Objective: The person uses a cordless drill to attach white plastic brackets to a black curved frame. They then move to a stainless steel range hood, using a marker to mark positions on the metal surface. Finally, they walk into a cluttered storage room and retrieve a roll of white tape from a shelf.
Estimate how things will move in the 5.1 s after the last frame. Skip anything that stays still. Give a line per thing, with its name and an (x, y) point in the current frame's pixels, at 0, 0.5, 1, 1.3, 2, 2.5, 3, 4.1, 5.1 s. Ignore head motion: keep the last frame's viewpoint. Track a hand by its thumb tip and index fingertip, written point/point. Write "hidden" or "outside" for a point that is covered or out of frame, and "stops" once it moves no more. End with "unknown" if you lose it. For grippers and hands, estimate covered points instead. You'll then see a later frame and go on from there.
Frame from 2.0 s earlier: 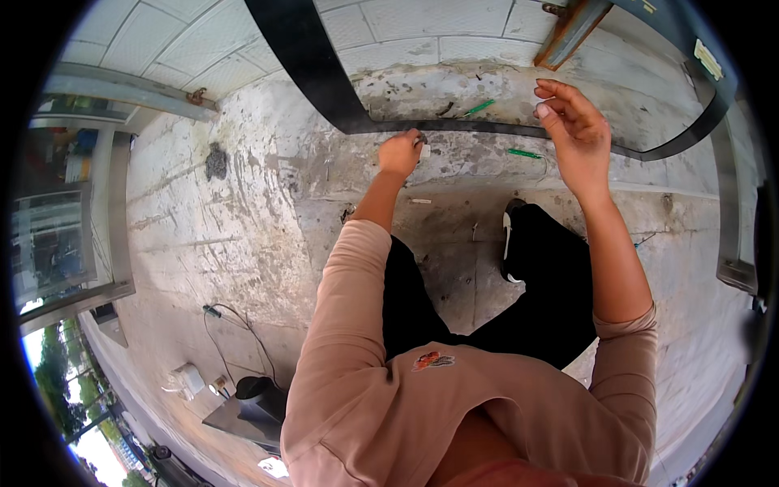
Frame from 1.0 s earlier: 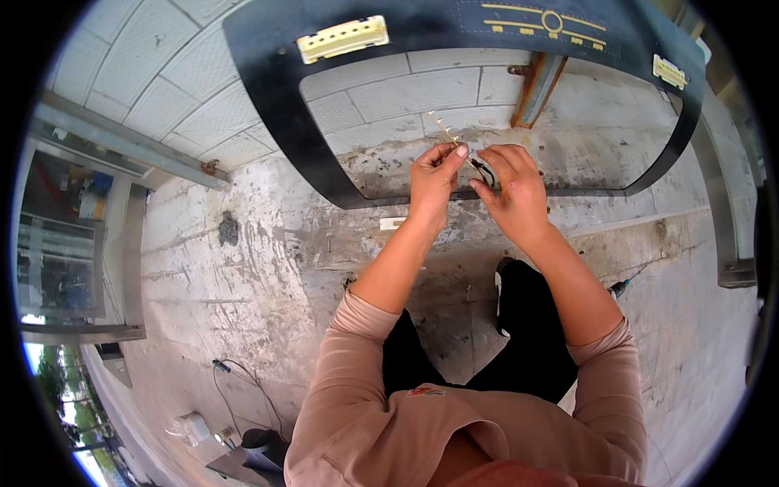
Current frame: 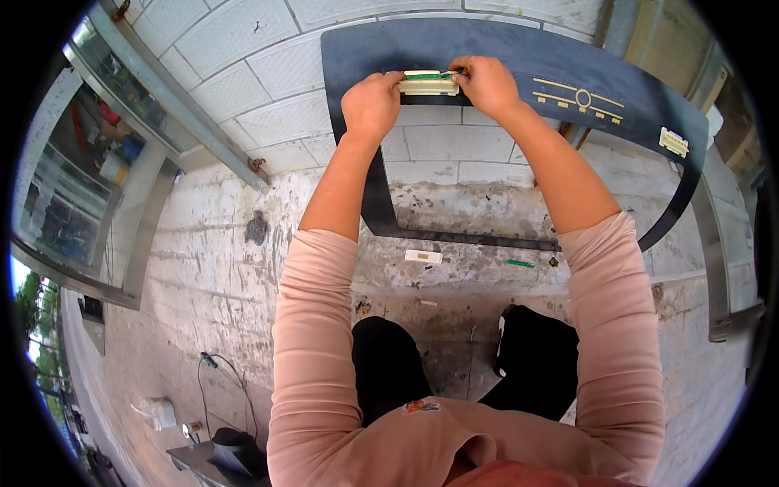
cordless drill: (600, 335) (600, 335) (600, 335) (600, 335) (600, 335) (600, 335) (600, 335) (600, 335) (616, 356)
green circuit board with black wire: (426, 75) hidden hidden hidden hidden (456, 76) hidden hidden hidden
white plastic cover with tan label: (424, 257) (424, 257) (432, 257) (426, 257) (433, 247) (436, 79) (452, 78) (457, 91) hidden
left hand: (396, 85)/(402, 77) (404, 114)/(397, 99) (424, 264)/(428, 252) (416, 262)/(419, 255) (424, 256)/(429, 239) (410, 93)/(413, 71) (425, 84)/(430, 68) (427, 93)/(425, 69) (430, 91)/(421, 71)
right hand: (457, 76)/(454, 69) (462, 85)/(450, 80) (463, 75)/(451, 70) (464, 77)/(453, 70) (464, 76)/(454, 65) (465, 75)/(452, 59) (465, 77)/(453, 63) (659, 372)/(669, 370) (604, 364)/(604, 363)

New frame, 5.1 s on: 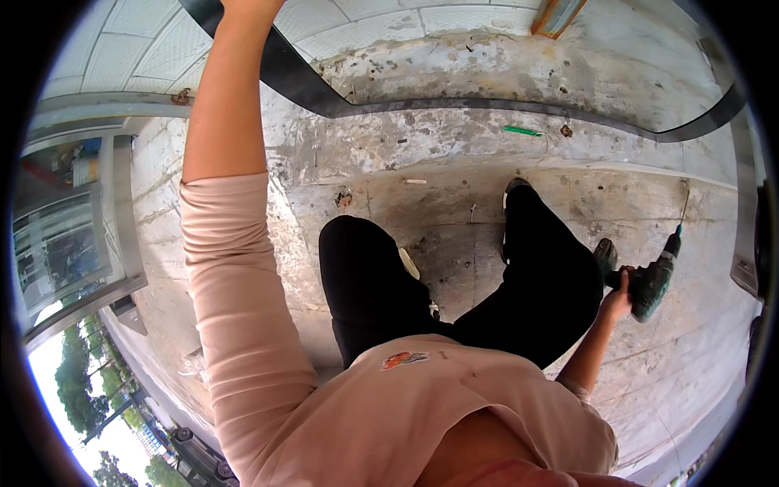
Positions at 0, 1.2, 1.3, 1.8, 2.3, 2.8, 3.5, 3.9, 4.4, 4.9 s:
cordless drill: (645, 285) (565, 61) (570, 60) (563, 56) (560, 51) (554, 53) (565, 60) (612, 88) (604, 76) (602, 73)
left hand: outside outside outside (284, 44)/(287, 26) (270, 51)/(287, 56) (268, 60)/(279, 50) outside outside outside outside
right hand: (627, 271)/(627, 270) (507, 96)/(521, 92) (511, 90)/(522, 89) (515, 87)/(525, 86) (507, 80)/(515, 88) (508, 83)/(514, 81) (511, 88)/(520, 88) (541, 115)/(546, 100) (535, 106)/(544, 96) (533, 102)/(540, 102)

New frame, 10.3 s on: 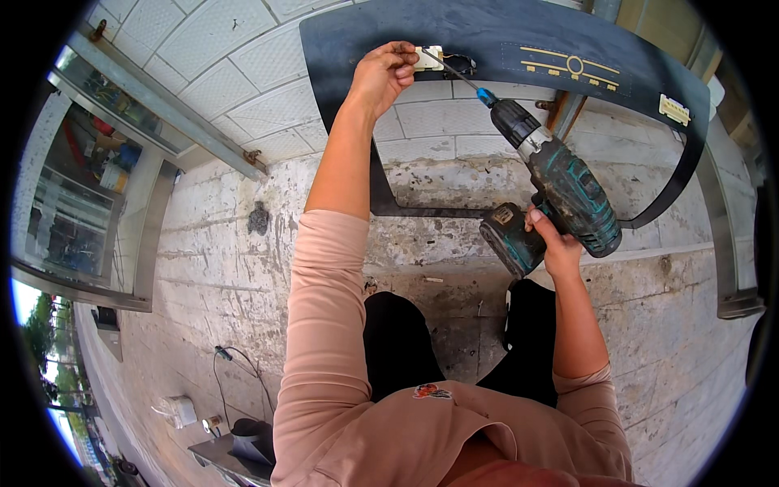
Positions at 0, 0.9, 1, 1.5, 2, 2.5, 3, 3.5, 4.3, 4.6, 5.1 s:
cordless drill: (566, 195) (549, 204) (543, 204) (524, 220) (516, 214) (517, 213) (551, 202) (557, 135) (543, 68) (490, 15) (474, 11)
left hand: (401, 61)/(410, 50) (382, 229)/(388, 232) (366, 215)/(373, 217) (337, 171)/(346, 174) (335, 160)/(346, 162) (340, 148)/(347, 150) (389, 79)/(401, 82) (430, 52)/(438, 51) (432, 46)/(442, 45) (431, 75)/(442, 70) (409, 134)/(414, 133)
right hand: (531, 214)/(536, 209) (519, 229)/(520, 217) (516, 234)/(517, 222) (506, 251)/(505, 239) (499, 245)/(498, 232) (498, 244)/(497, 231) (525, 224)/(529, 206) (555, 165)/(554, 128) (560, 105)/(560, 84) (526, 43)/(514, 15) (519, 27)/(498, 3)

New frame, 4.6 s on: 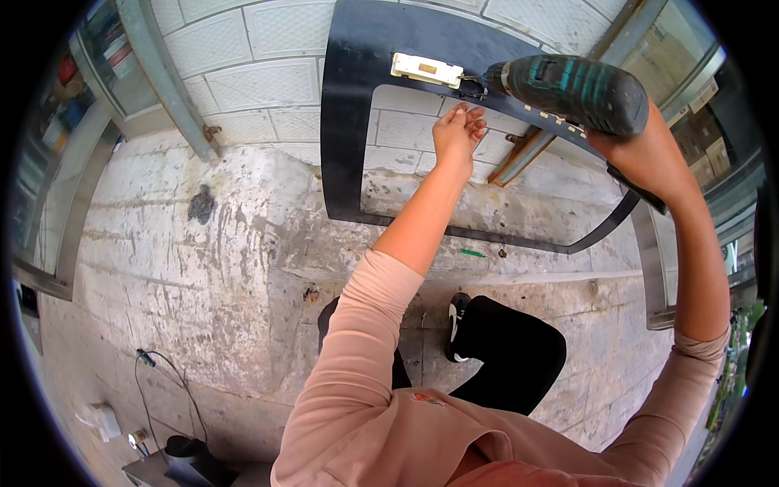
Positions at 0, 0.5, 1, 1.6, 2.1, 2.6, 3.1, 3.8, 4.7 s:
cordless drill: (578, 95) (572, 89) (577, 103) (610, 280) (609, 284) (606, 264) (589, 139) (576, 118) (533, 88)
left hand: (461, 109)/(470, 107) (418, 160)/(424, 161) (416, 160)/(419, 154) (397, 182)/(397, 170) (399, 181)/(399, 167) (409, 137)/(417, 131) (444, 86)/(443, 77) (405, 79)/(408, 60) (408, 80)/(408, 59)
right hand: (600, 131)/(596, 103) (605, 121)/(594, 92) (605, 140)/(597, 110) (583, 319)/(588, 297) (579, 320)/(585, 298) (578, 296)/(584, 270) (582, 180)/(584, 156) (575, 165)/(579, 141) (554, 139)/(550, 109)

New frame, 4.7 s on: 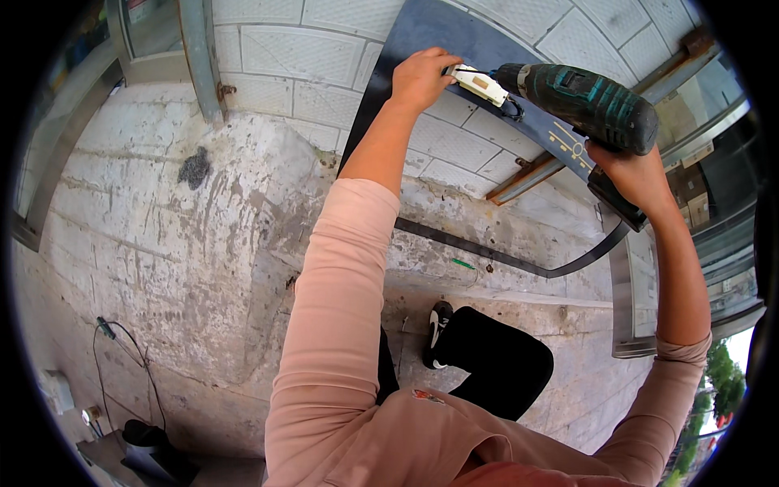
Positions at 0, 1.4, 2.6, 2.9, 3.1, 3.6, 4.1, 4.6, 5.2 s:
cordless drill: (587, 107) (629, 161) (569, 301) (555, 295) (552, 289) (610, 315) (611, 347) (617, 334) (613, 339)
green circuit board strip: (464, 263) (464, 263) (464, 263) (464, 263) (464, 263) (464, 263) (460, 263) (639, 210) (629, 200)
white plastic cover: hidden hidden (351, 362) (346, 356) (341, 357) (409, 345) stops
short white wire: (404, 323) (404, 323) (404, 323) (404, 323) (404, 323) (404, 323) hidden hidden (619, 164)
left hand: (453, 78)/(459, 59) (450, 77)/(456, 60) (349, 318)/(344, 309) (345, 359)/(324, 356) (346, 368)/(333, 364) (406, 329)/(404, 318) (461, 268)/(453, 265) (630, 210)/(638, 206) (623, 196)/(626, 196)
right hand: (596, 147)/(595, 125) (624, 198)/(629, 179) (568, 315)/(556, 304) (555, 309)/(541, 299) (552, 303)/(538, 294) (601, 326)/(600, 311) (604, 355)/(601, 342) (609, 338)/(606, 324) (607, 343)/(604, 329)

